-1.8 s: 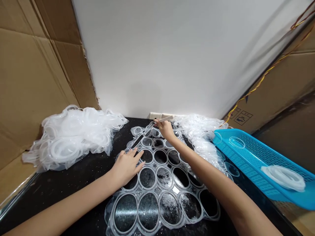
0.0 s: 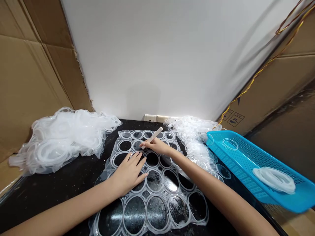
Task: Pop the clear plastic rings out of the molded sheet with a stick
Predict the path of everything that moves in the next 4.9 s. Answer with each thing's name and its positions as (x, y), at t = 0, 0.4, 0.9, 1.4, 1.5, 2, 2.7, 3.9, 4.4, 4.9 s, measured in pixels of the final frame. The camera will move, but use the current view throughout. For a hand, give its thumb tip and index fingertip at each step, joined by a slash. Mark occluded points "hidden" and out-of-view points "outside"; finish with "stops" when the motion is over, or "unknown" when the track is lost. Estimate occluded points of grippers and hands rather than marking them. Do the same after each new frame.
white stick tool: (153, 137) (153, 141) (153, 140) (153, 141) (153, 141) (147, 150) (193, 132) (156, 156) (175, 125) (200, 122)
left hand: (148, 173)/(147, 160) (149, 170)/(146, 157) (149, 174)/(147, 158) (148, 174)/(146, 159) (148, 174)/(146, 159) (149, 177)/(147, 160) (159, 168)/(157, 152) (164, 174)/(160, 161) (163, 174)/(162, 159) (162, 167)/(159, 158)
right hand: (142, 143)/(139, 147) (142, 146)/(139, 148) (141, 146)/(138, 148) (141, 146)/(138, 149) (141, 147)/(138, 149) (141, 145)/(136, 141) (182, 138)/(183, 143) (151, 150)/(147, 146) (169, 124)/(166, 126) (194, 128)/(194, 132)

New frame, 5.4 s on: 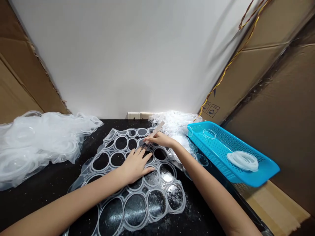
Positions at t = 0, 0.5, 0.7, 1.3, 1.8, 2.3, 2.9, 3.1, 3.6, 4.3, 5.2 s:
white stick tool: (156, 131) (156, 133) (154, 134) (148, 146) (163, 128) (178, 119) (163, 124) (152, 135) (158, 129) (158, 126) (155, 127)
left hand: (155, 168)/(152, 153) (154, 169)/(152, 155) (154, 169)/(152, 155) (156, 168)/(153, 155) (157, 168)/(154, 153) (155, 167)/(154, 153) (150, 156)/(149, 150) (146, 154)/(146, 149) (145, 154)/(146, 149) (148, 136)/(147, 132) unknown
right hand: (146, 137)/(143, 141) (145, 140)/(143, 144) (145, 142)/(143, 145) (146, 144)/(141, 142) (161, 128)/(155, 123) (175, 117)/(171, 114) (153, 133)/(151, 134) (146, 141)/(144, 142) (147, 132)/(142, 130) (147, 128)/(144, 129) (148, 132)/(145, 139)

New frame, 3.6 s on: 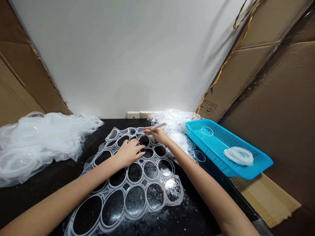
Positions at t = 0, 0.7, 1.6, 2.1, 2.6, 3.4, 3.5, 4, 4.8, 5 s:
white stick tool: (157, 127) (157, 125) (154, 125) (155, 126) (156, 125) (207, 99) (199, 100) (167, 126) (168, 136) (169, 135)
left hand: (145, 151)/(145, 147) (148, 134)/(147, 130) unknown
right hand: (146, 130)/(142, 128) (146, 127)/(143, 127) (147, 130)/(144, 137) (149, 131)/(147, 138) (148, 132)/(147, 131) (188, 99)/(180, 105) (182, 103)/(175, 108) (157, 130)/(154, 134) (159, 140)/(156, 143) (160, 139)/(156, 142)

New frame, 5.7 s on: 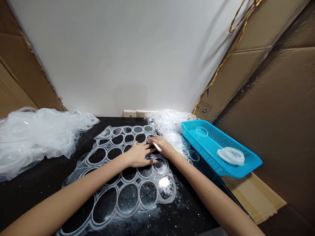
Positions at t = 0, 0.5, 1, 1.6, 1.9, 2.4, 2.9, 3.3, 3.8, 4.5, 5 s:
white stick tool: (157, 146) (162, 119) (176, 100) (164, 117) (162, 125) (162, 129) (169, 127) (167, 127) (168, 124) (161, 129) (158, 133)
right hand: (151, 144)/(146, 140) (160, 117)/(156, 116) (172, 103)/(170, 105) (157, 122)/(155, 125) (153, 130)/(151, 133) (154, 135)/(151, 140) (160, 133)/(158, 137) (160, 132)/(158, 135) (160, 130)/(158, 135) (153, 132)/(150, 135) (154, 132)/(151, 134)

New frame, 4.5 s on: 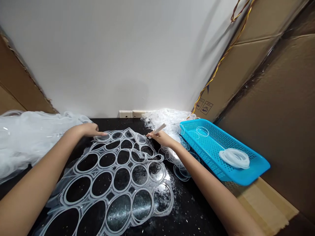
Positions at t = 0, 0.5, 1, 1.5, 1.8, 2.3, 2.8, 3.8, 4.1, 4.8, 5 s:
white stick tool: (157, 130) (155, 134) (163, 128) (128, 119) (107, 121) (108, 122) (107, 125) (136, 101) (131, 107) (121, 122) (120, 131)
molded sheet of clear plastic rings: (121, 179) (118, 178) (118, 177) (118, 164) (113, 160) (112, 158) (112, 158) (112, 157) (112, 157) (116, 158) (116, 159)
left hand: (110, 135)/(101, 135) (99, 127)/(101, 127) (95, 128)/(95, 127) (102, 148)/(104, 140) (101, 148)/(103, 141) (101, 149)/(103, 141) (101, 148)/(102, 140) (100, 149)/(102, 139) (107, 146)/(108, 137) (116, 149)/(116, 141) (116, 149)/(116, 141)
right hand: (149, 134)/(146, 137) (150, 134)/(147, 136) (155, 128)/(154, 133) (116, 123)/(115, 128) (96, 127)/(96, 133) (96, 127)/(96, 133) (95, 131)/(95, 135) (129, 109)/(134, 114) unknown

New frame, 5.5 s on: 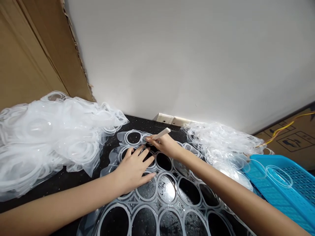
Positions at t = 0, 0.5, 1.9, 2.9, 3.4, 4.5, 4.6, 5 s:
white stick tool: (159, 135) (166, 138) (222, 147) (175, 148) (172, 140) (168, 158) (168, 156) (181, 133)
thin clear plastic disc: (161, 142) (161, 142) (161, 142) (161, 142) (160, 141) (160, 141) (159, 141) (170, 128)
left hand: (155, 172)/(154, 157) (155, 175)/(154, 157) (156, 169)/(156, 150) (167, 177)/(164, 160) (165, 175)/(164, 159) (164, 180)/(164, 160) (164, 180)/(163, 159) (164, 180)/(165, 155)
right hand: (148, 140)/(143, 142) (152, 142)/(149, 146) (219, 151)/(231, 162) (163, 148)/(158, 149) (160, 141)/(155, 141) (160, 152)/(155, 144) (161, 148)/(156, 141) (174, 128)/(170, 122)

